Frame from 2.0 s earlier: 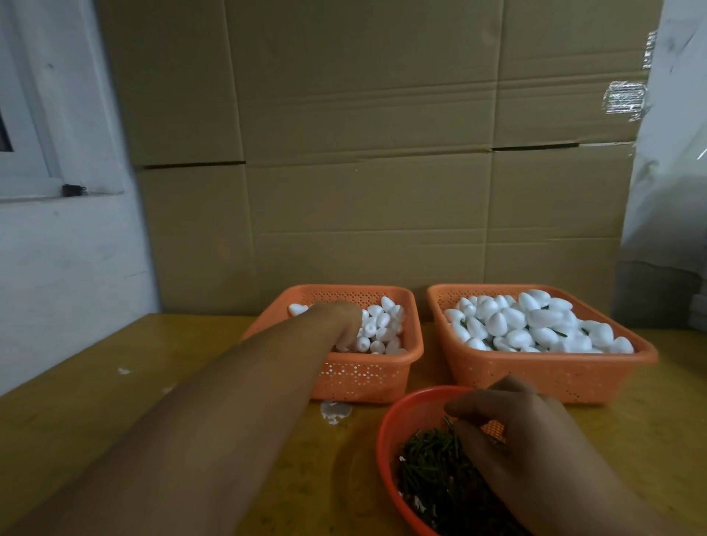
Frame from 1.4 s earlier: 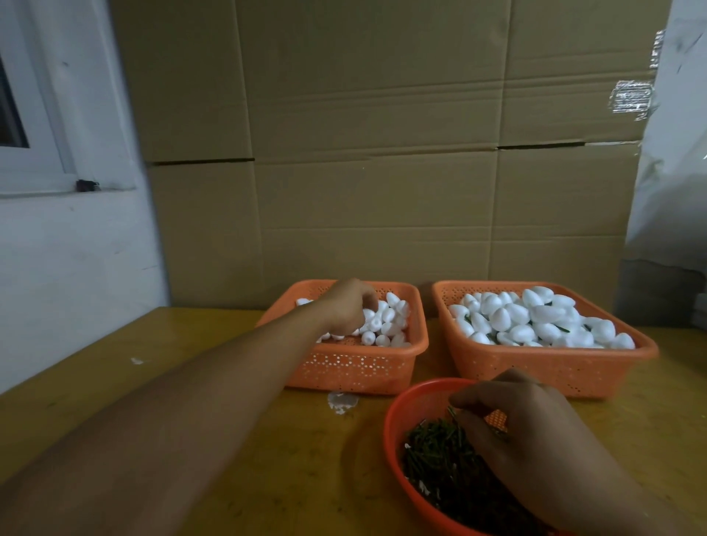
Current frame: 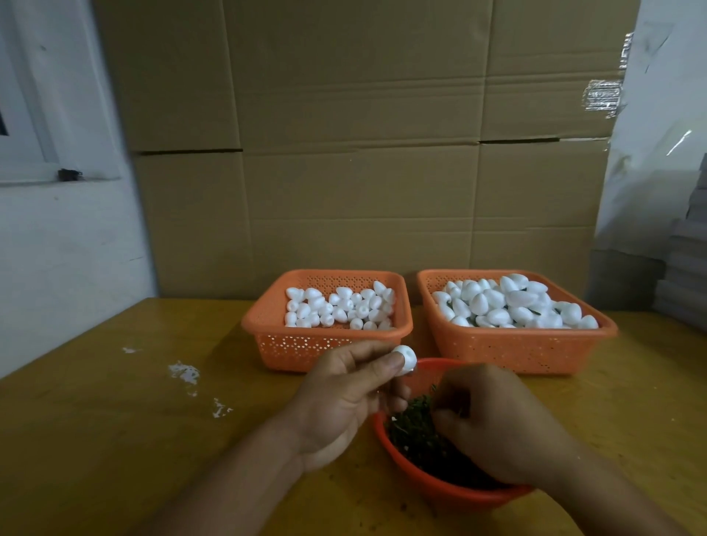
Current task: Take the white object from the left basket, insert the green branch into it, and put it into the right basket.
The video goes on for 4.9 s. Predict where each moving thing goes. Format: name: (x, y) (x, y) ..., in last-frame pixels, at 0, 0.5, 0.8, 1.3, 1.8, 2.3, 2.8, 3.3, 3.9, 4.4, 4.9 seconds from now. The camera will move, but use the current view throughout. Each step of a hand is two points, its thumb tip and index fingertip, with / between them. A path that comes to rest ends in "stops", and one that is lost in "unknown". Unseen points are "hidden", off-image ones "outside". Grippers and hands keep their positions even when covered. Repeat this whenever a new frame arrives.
white foam bud: (404, 359) (390, 359) (392, 362) (394, 368) (401, 356) (400, 352) (398, 350) (489, 279) (504, 276) (517, 280) hidden
short green stem: hidden (417, 359) (412, 361) (411, 368) (422, 363) (452, 336) (478, 313) (500, 293) hidden hidden hidden
left hand: (404, 364)/(417, 357) (389, 342)/(402, 360) (389, 341)/(404, 361) (394, 343)/(409, 368) (404, 366)/(419, 361) (405, 352)/(416, 363) (408, 353)/(417, 366) (418, 361)/(434, 367) (424, 369)/(434, 379) (423, 370)/(435, 377) (412, 359)/(422, 373)
right hand: (437, 410)/(436, 412) (425, 368)/(429, 365) (425, 369)/(421, 366) (414, 375)/(408, 373) (421, 372)/(411, 366) (411, 374)/(409, 374) (410, 377)/(406, 384) (498, 298)/(491, 297) (511, 279)/(509, 296) (521, 284)/(524, 309) (488, 321)/(473, 312)

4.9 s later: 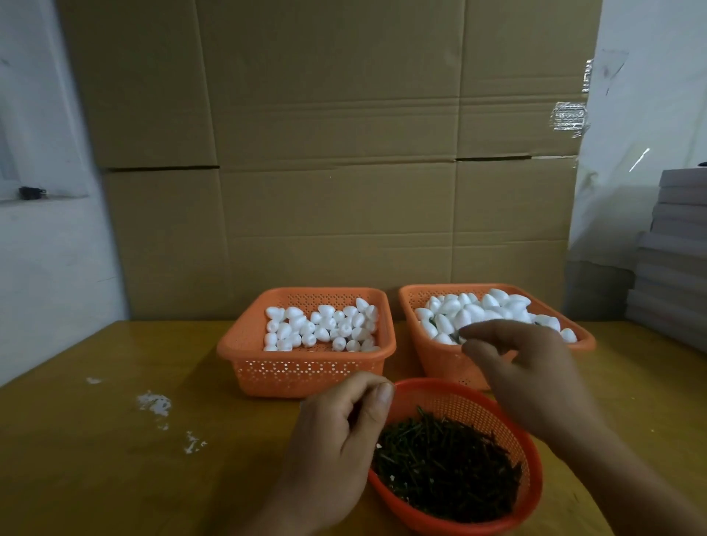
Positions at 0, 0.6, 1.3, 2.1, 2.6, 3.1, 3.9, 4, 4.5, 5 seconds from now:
white foam bud: hidden hidden hidden hidden (357, 322) (393, 375) (395, 378) (387, 376) (373, 382) (379, 398)
short green stem: hidden hidden hidden hidden hidden hidden hidden (420, 407) (413, 379) (400, 406)
left hand: (394, 387)/(405, 399) (286, 324)/(287, 328) (290, 347)/(294, 326) (303, 313)/(316, 313) (351, 331)/(367, 317) (395, 381)/(404, 342) (398, 377)/(408, 374) (386, 370)/(397, 358) (367, 351)/(401, 379) (373, 351)/(409, 395)
right hand: (471, 340)/(455, 331) (434, 395)/(424, 393) (425, 404)/(415, 401) (426, 404)/(416, 402) (419, 433)/(404, 411) (405, 483)/(393, 420) (424, 426)/(430, 431) (425, 411)/(436, 427) (415, 379)/(435, 423) (407, 400)/(421, 453)

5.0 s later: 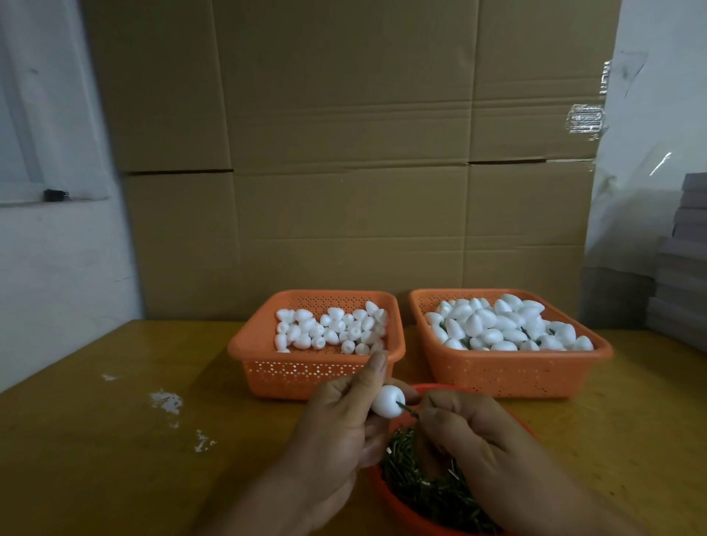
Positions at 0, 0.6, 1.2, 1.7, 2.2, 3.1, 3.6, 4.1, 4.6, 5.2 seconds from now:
white foam bud: (388, 401) (389, 409) (397, 379) (393, 378) (454, 317) hidden hidden hidden hidden hidden
left hand: (382, 354)/(418, 400) (397, 375)/(414, 409) (409, 384)/(417, 385) (408, 381)/(411, 401) (402, 386)/(422, 364) (456, 430)/(435, 431) (351, 341)/(361, 337) (309, 350)/(293, 344) (303, 349)/(296, 331) (325, 335)/(309, 338)
right hand: (416, 405)/(430, 459) (399, 424)/(396, 430) (402, 412)/(394, 412) (402, 415)/(393, 424) (458, 334)/(453, 347) (535, 308)/(541, 326) (459, 375)/(440, 360) (438, 401)/(427, 404) (437, 404)/(425, 411) (432, 411)/(424, 413)

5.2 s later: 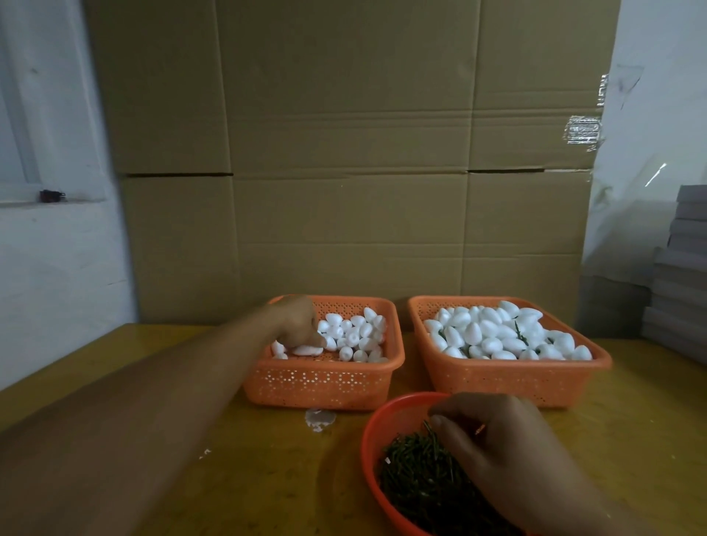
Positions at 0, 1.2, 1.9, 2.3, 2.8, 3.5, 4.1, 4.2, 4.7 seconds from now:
white foam bud: hidden (402, 407) (411, 392) (394, 391) (392, 392) (397, 401) (405, 389) (406, 389) (398, 388)
left hand: (323, 342)/(307, 344) (403, 382)/(416, 378) (401, 380)/(414, 374) (383, 369)/(402, 399) (383, 363)/(405, 402) (389, 363)/(409, 405) (419, 382)/(420, 392) (417, 385)/(421, 392) (412, 389)/(417, 400)
right hand: (433, 421)/(424, 424) (410, 504)/(422, 478) (438, 451)/(430, 464) (427, 411)/(442, 420) (428, 415)/(424, 409) (410, 414)/(415, 417) (411, 415)/(414, 431) (410, 413)/(413, 431) (401, 416)/(396, 430)

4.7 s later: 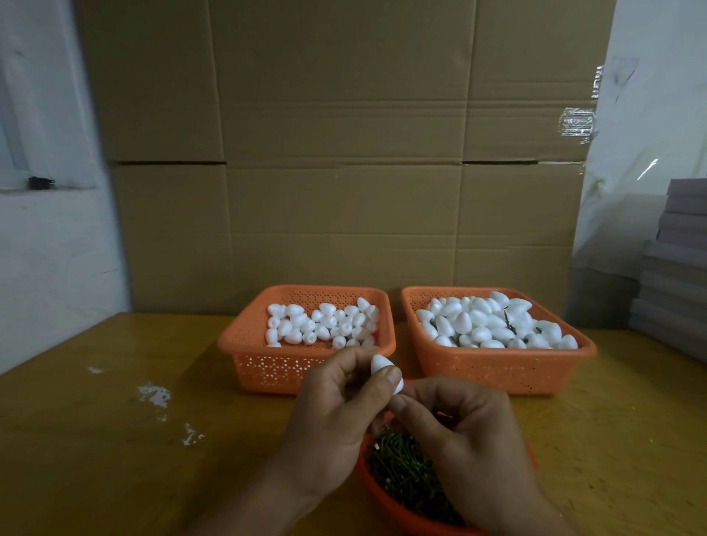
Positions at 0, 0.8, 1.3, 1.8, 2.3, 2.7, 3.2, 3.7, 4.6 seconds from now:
white foam bud: hidden hidden hidden hidden hidden hidden hidden (340, 306) (397, 382)
left hand: (400, 375)/(405, 385) (426, 399)/(417, 422) (420, 396)/(415, 419) (307, 311)/(324, 312) (288, 351)/(288, 340) (290, 352)/(294, 342) (296, 346)/(289, 341) (342, 309)/(346, 300) (401, 396)/(401, 364)
right hand: (389, 400)/(384, 414) (509, 317)/(510, 337) (513, 313)/(503, 337) (421, 387)/(409, 390) (410, 403)/(401, 405) (410, 403)/(402, 408) (410, 405)/(403, 410) (409, 408)/(406, 415) (404, 470)/(402, 454)

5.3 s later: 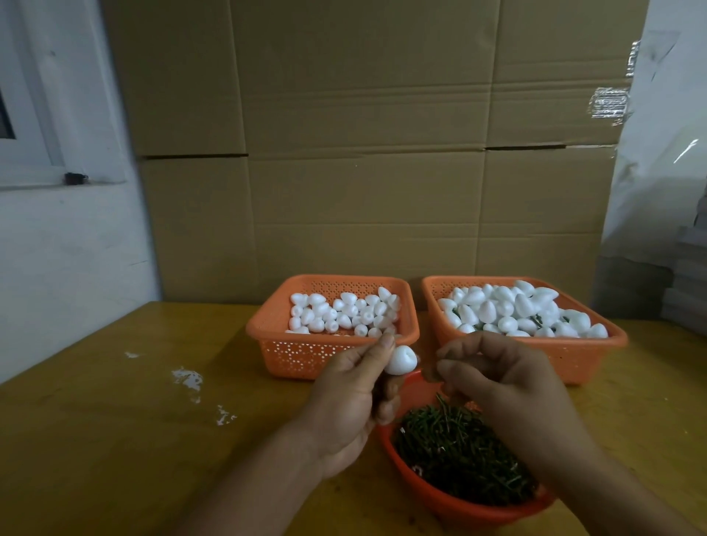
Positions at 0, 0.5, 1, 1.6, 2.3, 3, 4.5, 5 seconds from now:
white foam bud: (401, 360) (403, 365) (405, 369) (410, 355) (409, 354) (430, 336) hidden hidden
left hand: (396, 336)/(413, 358) (397, 338)/(414, 375) (401, 341)/(419, 376) (412, 362)/(424, 354) (414, 344)/(422, 360) (408, 338)/(422, 352) (348, 308)/(352, 295) (320, 338)/(311, 335)
right hand: (435, 367)/(435, 364) (437, 377)/(429, 365) (426, 378)/(419, 372) (428, 370)/(428, 363) (412, 376)/(412, 385) (434, 360)/(434, 361) (466, 353)/(483, 397) (460, 363)/(480, 399)

